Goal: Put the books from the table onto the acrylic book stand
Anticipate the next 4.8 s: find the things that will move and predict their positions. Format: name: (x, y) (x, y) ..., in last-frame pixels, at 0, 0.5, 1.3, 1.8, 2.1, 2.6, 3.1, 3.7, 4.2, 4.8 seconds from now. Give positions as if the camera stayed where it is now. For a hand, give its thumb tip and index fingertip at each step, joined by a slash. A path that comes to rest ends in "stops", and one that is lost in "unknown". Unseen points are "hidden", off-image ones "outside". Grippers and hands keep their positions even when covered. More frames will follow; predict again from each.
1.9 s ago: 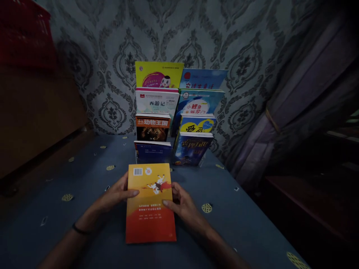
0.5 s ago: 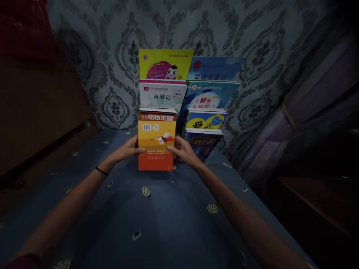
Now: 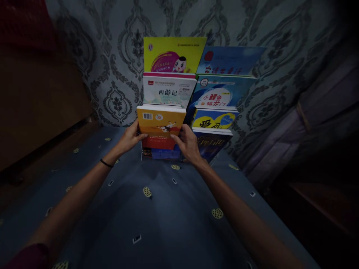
orange paperback book: (159, 138) (159, 130) (121, 172) (120, 175) (120, 177) (121, 176) (128, 175) (162, 120) (162, 134) (161, 142)
thin dark blue booklet: (161, 153) (161, 153) (169, 142) (158, 141) (154, 141) (154, 141) (153, 146) (153, 146) (153, 146) hidden

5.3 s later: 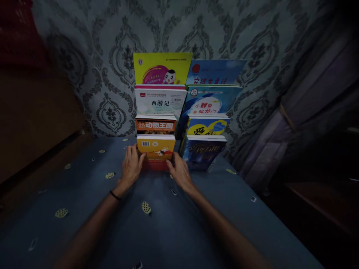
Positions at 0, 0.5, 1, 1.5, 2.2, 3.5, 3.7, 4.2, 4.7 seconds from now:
left hand: (143, 152)/(140, 146) (142, 151)/(142, 149) (141, 151)/(141, 149) (141, 150)/(141, 147) (141, 149)/(140, 140) (140, 147)/(141, 142) (140, 148)/(141, 141) (142, 145)/(135, 131) (143, 138)/(138, 124)
right hand: (168, 160)/(167, 154) (170, 159)/(167, 154) (167, 159)/(168, 149) (169, 151)/(171, 139) (171, 133)/(170, 133) (171, 134)/(171, 130) (171, 135)/(171, 132) (168, 149)/(175, 137) (170, 141)/(171, 133)

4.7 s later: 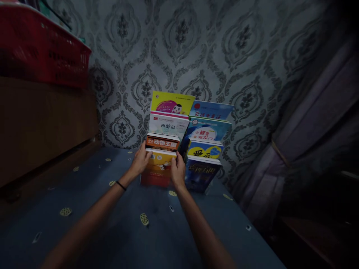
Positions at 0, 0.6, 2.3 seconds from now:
left hand: (150, 151)/(149, 139) (147, 157)/(148, 152) (149, 159)/(147, 148)
right hand: (173, 158)/(174, 151) (169, 173)/(173, 164) unknown

